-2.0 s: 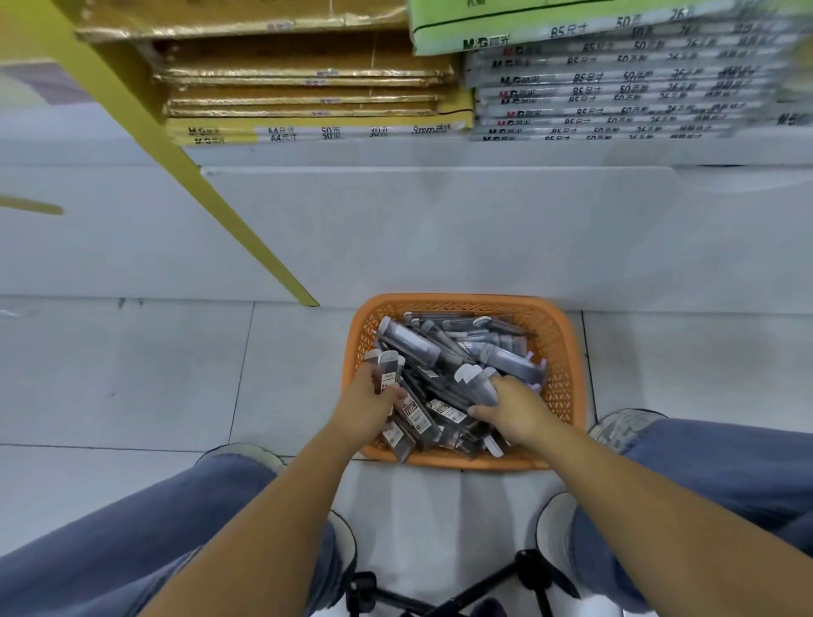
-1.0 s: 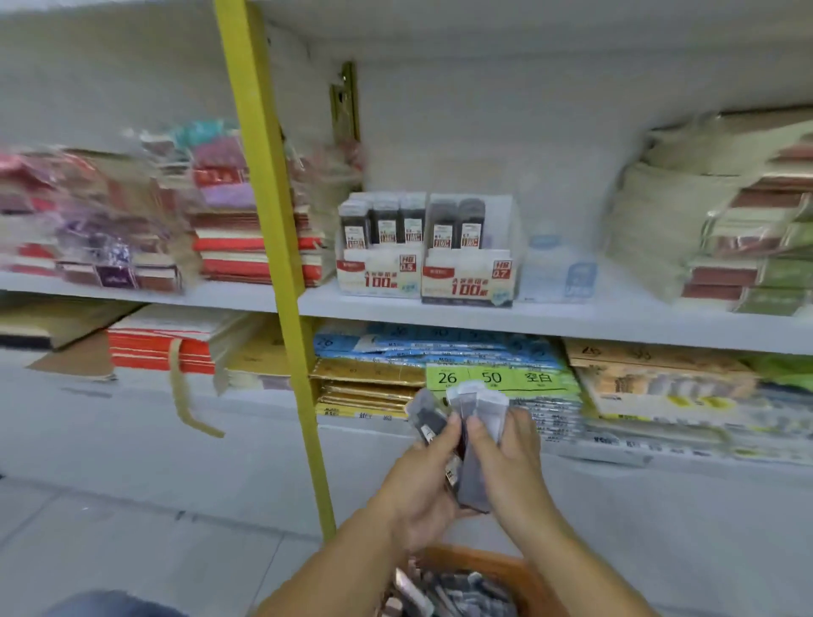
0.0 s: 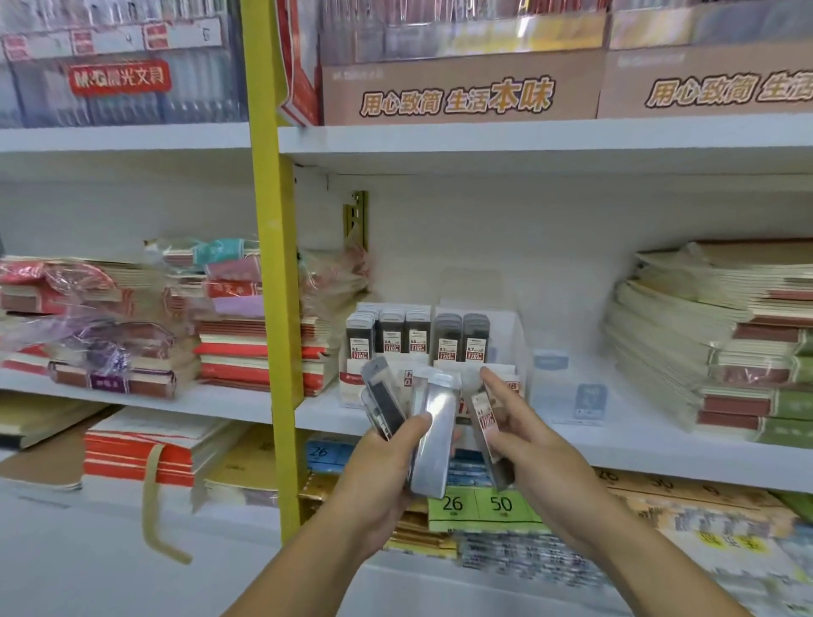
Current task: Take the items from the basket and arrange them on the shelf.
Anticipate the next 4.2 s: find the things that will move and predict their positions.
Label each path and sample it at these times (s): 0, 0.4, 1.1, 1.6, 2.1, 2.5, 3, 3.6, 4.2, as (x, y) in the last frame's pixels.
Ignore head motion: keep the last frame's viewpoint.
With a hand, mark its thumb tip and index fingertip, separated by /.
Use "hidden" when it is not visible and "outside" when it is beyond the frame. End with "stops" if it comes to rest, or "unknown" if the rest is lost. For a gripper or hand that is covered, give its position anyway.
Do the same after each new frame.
white-capped pencil lead case: (490, 439) (450, 424) (359, 330) (333, 326) (333, 326) (333, 326) hidden hidden hidden
white-capped pencil lead case: (434, 435) (422, 423) (336, 394) (352, 394) (382, 375) (387, 304) (374, 340) (371, 334) hidden
white-capped pencil lead case: (420, 413) (404, 406) (318, 384) (334, 383) (336, 395) (323, 391) (330, 395) (372, 384) (384, 324)
gray-capped pencil lead case: (386, 407) (369, 400) (287, 382) (298, 384) (295, 395) (284, 388) (289, 389) (312, 395) (317, 391)
white-capped pencil lead case: (375, 419) (359, 412) (277, 393) (287, 394) hidden hidden hidden hidden hidden
left hand: (429, 410)/(435, 402) (413, 399)/(420, 383) (329, 376)/(332, 372) (338, 380)/(347, 371) (341, 389)/(348, 377) (319, 375)/(336, 374) (327, 379)/(341, 378) (349, 389)/(362, 380) (343, 388)/(351, 410)
right hand: (481, 414)/(481, 364) (449, 434)/(474, 350) (384, 321)/(384, 303) (351, 353)/(344, 338) (389, 339)/(389, 316) (389, 284)/(385, 273) (365, 318)/(357, 310) (382, 339)/(376, 338) (391, 299)/(377, 283)

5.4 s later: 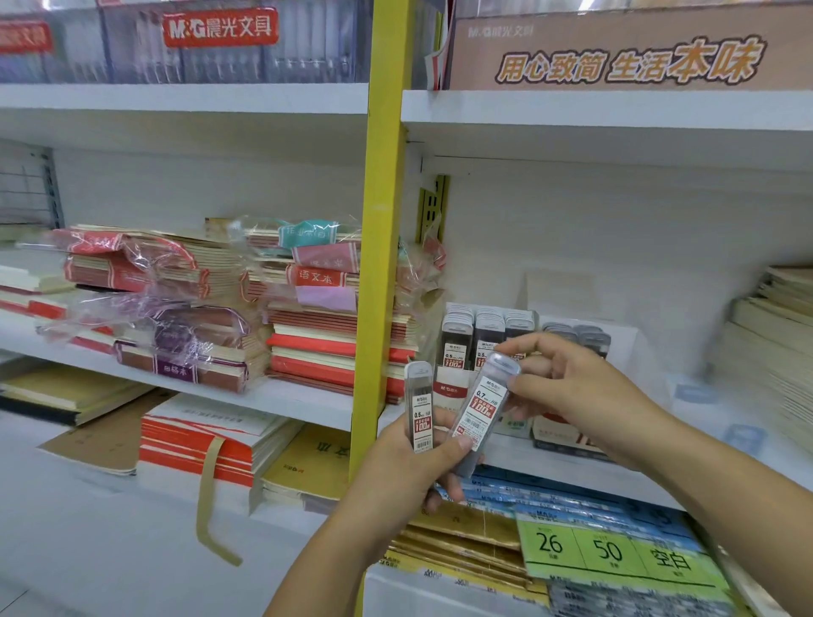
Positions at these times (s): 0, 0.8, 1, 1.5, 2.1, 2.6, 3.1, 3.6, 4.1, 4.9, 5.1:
gray-capped pencil lead case: (481, 413) (608, 347) (596, 343) (590, 349) (584, 357) stops
white-capped pencil lead case: (420, 412) (486, 397) (494, 397) (521, 406) (561, 312) (516, 349) (511, 343) stops
left hand: (468, 430)/(461, 423) (502, 395)/(513, 402) (510, 400)/(520, 396) (539, 411)/(554, 406) (494, 417)/(474, 371) (480, 415)/(467, 359) outside outside outside outside outside
right hand: (492, 373)/(488, 356) (624, 321)/(618, 302) (613, 317)/(611, 300) (571, 359)/(555, 340) (602, 283)/(600, 267) (490, 322)/(482, 307) outside outside outside outside outside

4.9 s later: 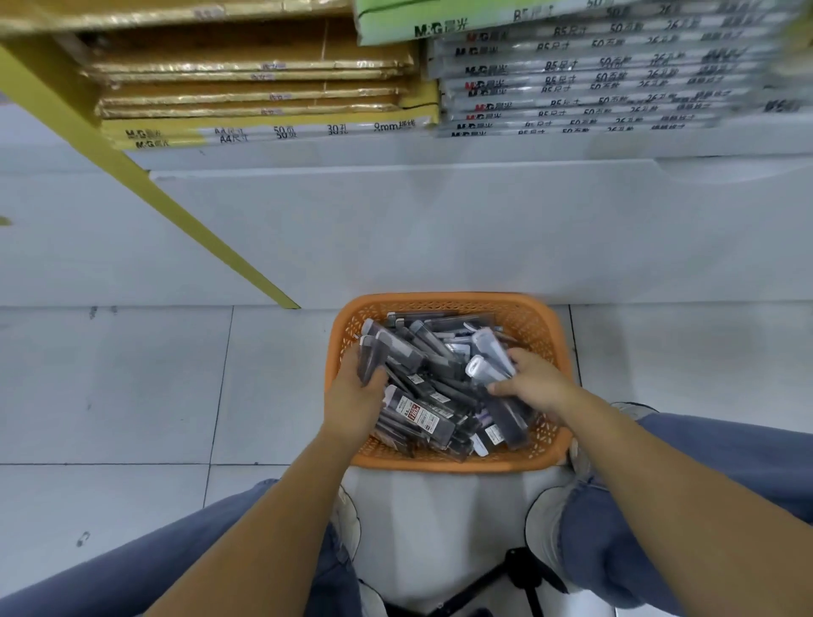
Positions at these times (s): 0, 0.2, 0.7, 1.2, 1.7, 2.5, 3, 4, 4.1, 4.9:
gray-capped pencil lead case: (495, 394) (494, 344) (552, 96) hidden hidden hidden hidden hidden hidden hidden
white-capped pencil lead case: (493, 352) (506, 312) (524, 216) hidden hidden hidden hidden hidden hidden hidden
gray-capped pencil lead case: (371, 359) (402, 335) (431, 192) hidden hidden hidden hidden hidden hidden hidden
left hand: (380, 365)/(380, 349) (440, 351)/(425, 354) (544, 225)/(533, 193) unknown
right hand: (486, 388)/(488, 362) (490, 336)/(488, 309) (517, 59)/(492, 67) unknown

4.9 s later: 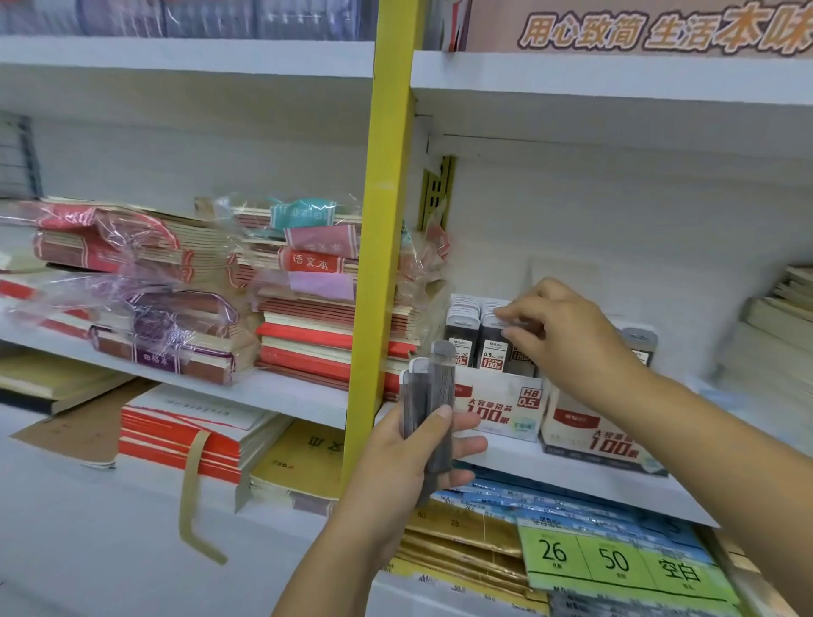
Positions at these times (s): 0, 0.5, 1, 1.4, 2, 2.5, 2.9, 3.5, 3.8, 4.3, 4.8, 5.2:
gray-capped pencil lead case: (441, 405) (500, 399) (571, 337) (652, 340) (627, 352) stops
white-capped pencil lead case: (420, 410) (439, 420) (450, 414) (510, 414) (578, 453) (602, 439) (621, 422) (529, 343) (530, 348) (530, 348) (530, 348) hidden
white-capped pencil lead case: (408, 417) (419, 423) (430, 418) (489, 422) (525, 450) (502, 447) (502, 438) (464, 423) (483, 417) (531, 393) (564, 313) (526, 348)
left hand: (446, 404)/(452, 388) (503, 445)/(483, 413) (481, 405)/(486, 401) (538, 415)/(547, 426) (581, 450)/(586, 426) (577, 468)/(559, 439) (538, 424)/(547, 432) (477, 404)/(491, 418) (491, 406)/(504, 401) (499, 408)/(518, 390) (505, 411)/(483, 347) (502, 421)/(482, 351)
right hand: (501, 324)/(493, 307) (514, 363)/(503, 335) (609, 306)/(623, 265) (672, 317)/(669, 297) (601, 396)/(585, 356) (626, 402)/(614, 370) (647, 394)/(651, 370) (527, 316)/(522, 309) (538, 305)/(527, 294) (560, 364)/(548, 334) (582, 296)/(582, 281) (526, 321)/(524, 313)

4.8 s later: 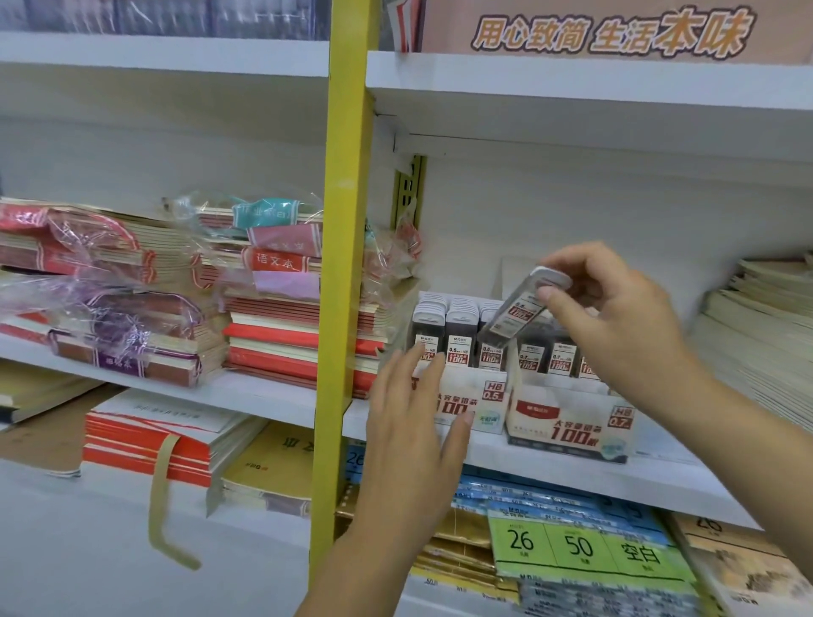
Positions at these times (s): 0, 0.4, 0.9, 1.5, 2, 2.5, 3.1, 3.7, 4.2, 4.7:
white-capped pencil lead case: (523, 308) (493, 343) stops
white-capped pencil lead case: hidden hidden hidden hidden outside outside outside outside (552, 539) (584, 321)
gray-capped pencil lead case: hidden hidden hidden hidden hidden outside outside (509, 565) (507, 522) (444, 399)
gray-capped pencil lead case: hidden hidden hidden hidden hidden hidden hidden (506, 584) (494, 542) (438, 431)
bunch of pencil lead cases: hidden hidden hidden outside outside outside outside (480, 596) (465, 535) (411, 425)
left hand: (469, 405)/(447, 343) (466, 414)/(446, 347) outside outside outside outside outside (528, 577)/(509, 549) (539, 543)/(508, 496) (482, 412)/(464, 400)
right hand: (538, 290)/(536, 276) (491, 316)/(489, 309) outside outside outside outside outside (592, 584)/(567, 595) (548, 553)/(572, 450) (581, 314)/(626, 260)

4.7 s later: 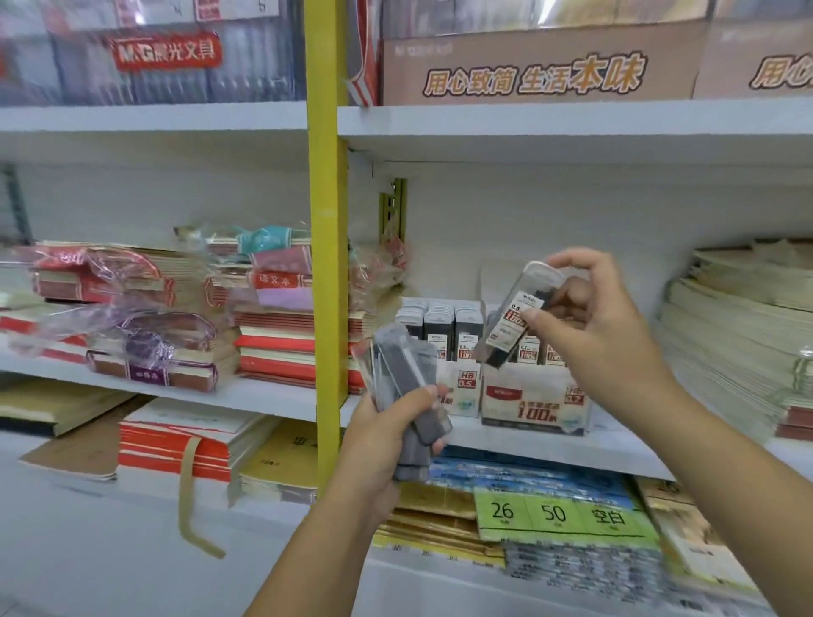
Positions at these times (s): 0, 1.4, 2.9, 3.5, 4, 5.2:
white-capped pencil lead case: (518, 315) (439, 331) stops
gray-capped pencil lead case: (412, 384) (468, 363) (497, 343) (507, 336) stops
gray-capped pencil lead case: (414, 413) (404, 396) (427, 393) (495, 395) (527, 404) (532, 340)
bunch of pencil lead cases: (391, 410) (377, 382) (403, 375) (450, 409) (456, 412) (468, 410)
left hand: (445, 394)/(439, 388) (432, 391)/(412, 377) (446, 386)/(439, 380) (490, 398)/(490, 386) (508, 435)/(484, 405) (490, 404)/(498, 390)
right hand: (520, 310)/(545, 265) (496, 340)/(480, 319) (489, 319)/(483, 313) (507, 363)/(503, 345) (541, 372)/(538, 352) (539, 353)/(526, 339)

